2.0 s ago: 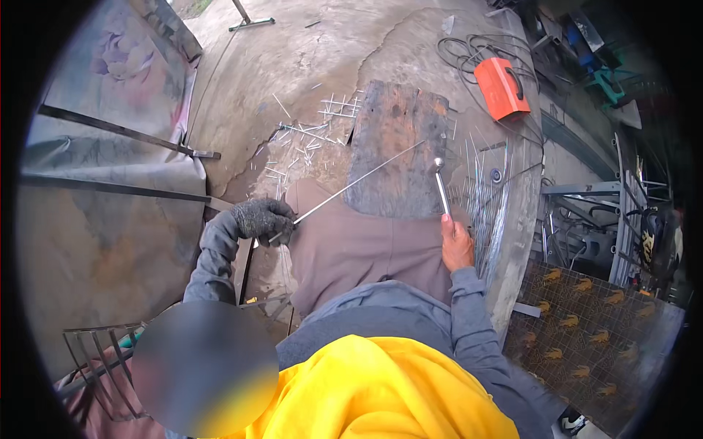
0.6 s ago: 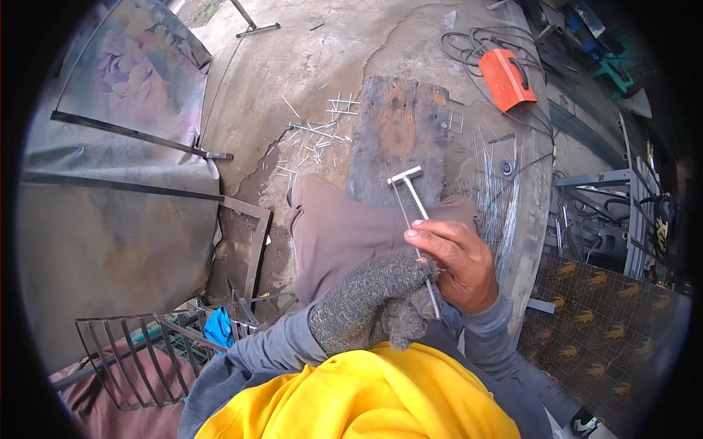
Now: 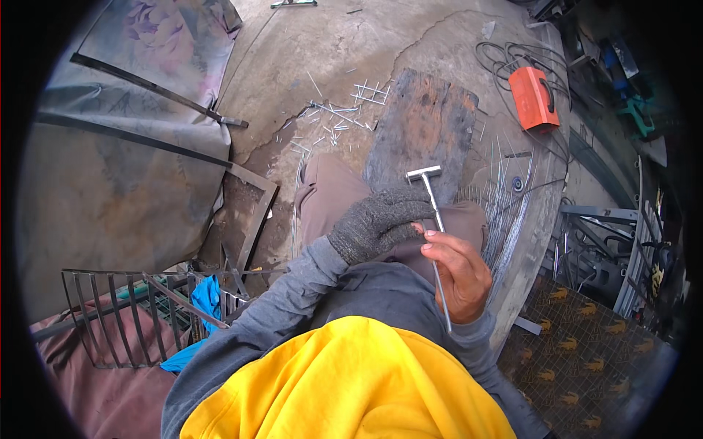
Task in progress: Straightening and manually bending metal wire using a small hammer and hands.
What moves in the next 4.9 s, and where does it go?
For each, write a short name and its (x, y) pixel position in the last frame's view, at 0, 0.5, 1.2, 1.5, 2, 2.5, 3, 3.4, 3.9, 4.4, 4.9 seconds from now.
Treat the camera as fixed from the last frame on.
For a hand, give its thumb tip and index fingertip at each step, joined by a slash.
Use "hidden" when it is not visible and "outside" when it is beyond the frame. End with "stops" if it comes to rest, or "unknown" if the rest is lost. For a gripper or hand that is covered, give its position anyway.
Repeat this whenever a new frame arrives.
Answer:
thin metal wire: (435, 269) (453, 254) hidden hidden hidden hidden hidden hidden hidden hidden hidden
left hand: (413, 229)/(423, 206) (417, 225)/(428, 205) (465, 234)/(473, 232) (452, 223)/(460, 220) (429, 203)/(435, 198) (392, 193)/(397, 187) (387, 187)/(391, 181) (379, 184)/(381, 177) (375, 187)/(375, 179) (385, 190)/(385, 176) (386, 192)/(385, 174)
right hand: (427, 258)/(430, 248) (437, 269)/(453, 257) (450, 251)/(453, 236) (442, 251)/(450, 240) (446, 253)/(454, 240) (455, 234)/(459, 226) (440, 252)/(447, 230) (432, 264)/(432, 239) (460, 252)/(448, 233) (463, 242)/(447, 227) (458, 241)/(444, 222)

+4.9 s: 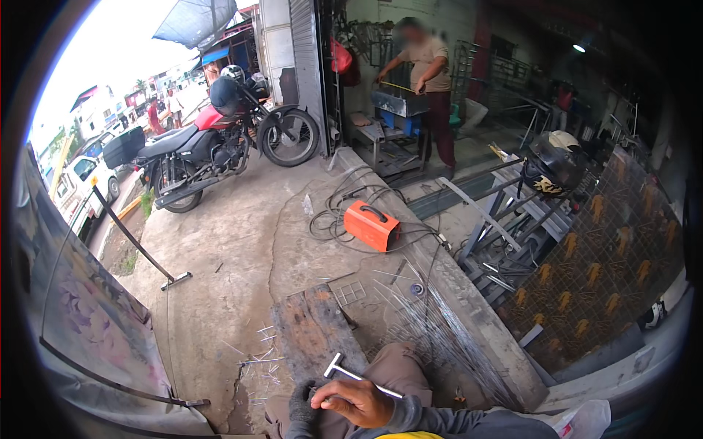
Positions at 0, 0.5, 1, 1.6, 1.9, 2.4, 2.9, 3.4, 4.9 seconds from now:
thin metal wire: hidden hidden hidden (314, 399) (315, 397) (314, 396) (306, 397) (305, 402) (316, 422)
left hand: (322, 394)/(312, 384) (314, 390)/(310, 383) (318, 370)/(314, 361) (323, 354)/(319, 345) (326, 352)/(323, 342) (327, 361)/(324, 350) (321, 383)/(317, 373) (322, 386)/(318, 379) (323, 387)/(316, 384)
right hand: (327, 404)/(318, 400) (324, 402)/(318, 398) (313, 414)/(306, 402) (319, 421)/(317, 410) (322, 422)/(319, 411) (318, 415)/(317, 406) (314, 425)/(308, 415) (319, 416)/(320, 407) outside/(334, 432)

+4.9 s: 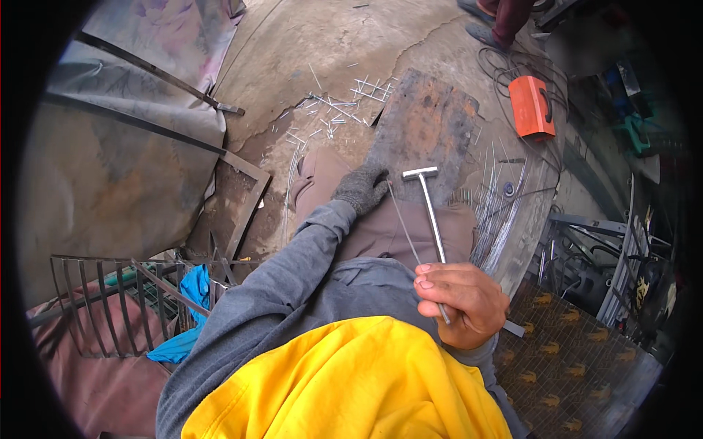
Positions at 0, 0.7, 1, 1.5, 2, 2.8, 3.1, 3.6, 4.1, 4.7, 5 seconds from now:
thin metal wire: (413, 247) (440, 226) (439, 230) (435, 235) (431, 232) (559, 243) (546, 238) hidden hidden hidden hidden
left hand: (388, 183)/(383, 173) (382, 178)/(378, 163) (382, 178)/(378, 164) (388, 182)/(383, 169) (385, 182)/(380, 170) (366, 174)/(366, 166) (366, 170)/(366, 162) (360, 173)/(360, 165) (366, 196)/(362, 189) (373, 188)/(369, 183) (375, 193)/(370, 189)
right hand: (412, 302)/(428, 284) (428, 258)/(466, 252) (428, 269)/(460, 261) (417, 282)/(452, 269) (409, 280)/(438, 273) (583, 305)/(577, 288) (532, 300)/(527, 289) (445, 319)/(442, 312) (487, 258)/(484, 251) (487, 246)/(484, 243) (449, 224)/(455, 215)

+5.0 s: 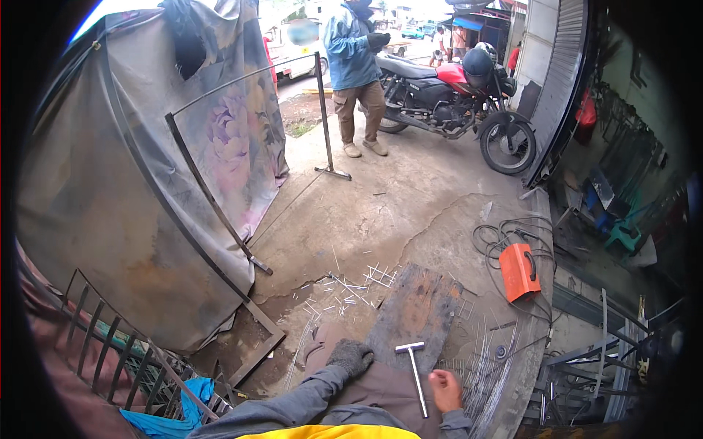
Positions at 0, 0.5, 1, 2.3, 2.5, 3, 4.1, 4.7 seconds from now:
small steel hammer: (416, 375) (421, 353) (425, 339) (451, 351) (451, 357) (433, 345) (426, 340) (427, 341)
thin metal wire: hidden hidden hidden (306, 329) (309, 332) (299, 325) (336, 339) (394, 340)
left hand: (372, 356)/(368, 354) (374, 352)/(371, 350) (376, 355)/(374, 353) (305, 347)/(301, 349) (303, 343)/(298, 344) (300, 316)/(298, 316) (372, 348)/(371, 341) (394, 345)/(392, 341)
right hand: (433, 381)/(439, 375) (426, 371)/(433, 376) (426, 355)/(428, 367) (444, 370)/(441, 386) (445, 371)/(443, 387) (432, 364)/(429, 378) (422, 359)/(420, 368) (418, 357)/(420, 366)

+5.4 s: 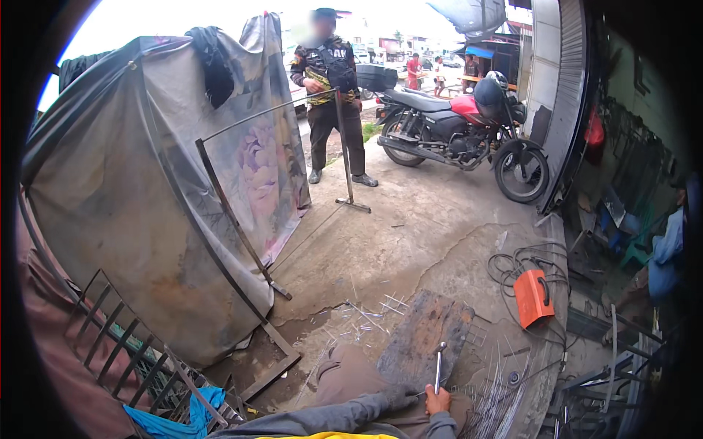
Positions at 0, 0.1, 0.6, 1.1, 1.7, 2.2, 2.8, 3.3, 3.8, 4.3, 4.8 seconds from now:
small steel hammer: (438, 368) (438, 368) (437, 368) (440, 369) (426, 401) (435, 395) (436, 395) (454, 380) (454, 370) (434, 374) (438, 373)
thin metal wire: (412, 396) (411, 394) (384, 373) (395, 367) (408, 353) (405, 356) (406, 360) stops
left hand: (416, 399)/(419, 395) (405, 401)/(407, 399) (360, 369)/(361, 365) (369, 363)/(368, 362) (368, 352)/(362, 352) (375, 353)/(369, 351) (375, 355)/(372, 353) stops
right hand: (429, 385)/(428, 396) (429, 385)/(429, 395) (430, 383)/(429, 395) (431, 385)/(433, 395) (428, 417)/(432, 426) (436, 412)/(440, 425) (436, 412)/(441, 425) (452, 402)/(449, 412) (450, 390)/(445, 403) (435, 391)/(436, 404) (436, 392)/(436, 405)

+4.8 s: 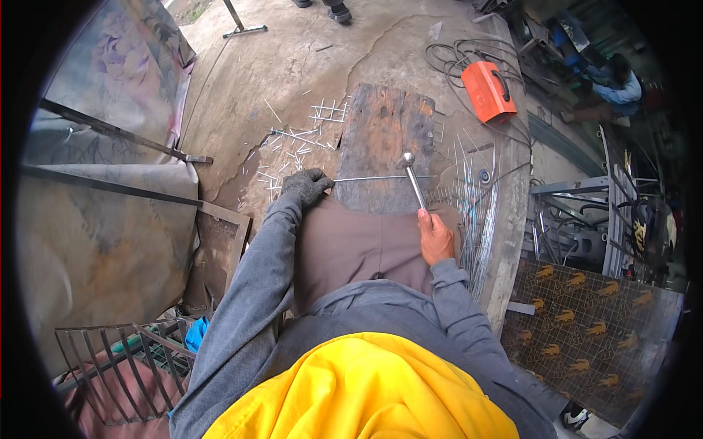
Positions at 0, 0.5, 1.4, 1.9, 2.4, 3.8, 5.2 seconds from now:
small steel hammer: (415, 185) (407, 185) (401, 192) (400, 182) (416, 206) (401, 182) (432, 190)
thin metal wire: (370, 178) (370, 177) (370, 178) (369, 178) (369, 177) (353, 178) (360, 173)
left hand: (330, 184)/(325, 185) (330, 183)/(326, 183) (331, 183)/(325, 184) (330, 183)/(324, 184) (328, 182)/(325, 182) (306, 183)/(303, 181) (304, 179)/(299, 181)
right hand: (422, 212)/(426, 226) (415, 211)/(421, 224) (409, 216)/(416, 230) (407, 210)/(412, 224) (423, 230)/(429, 246) (407, 208)/(415, 224) (436, 215)/(435, 232)

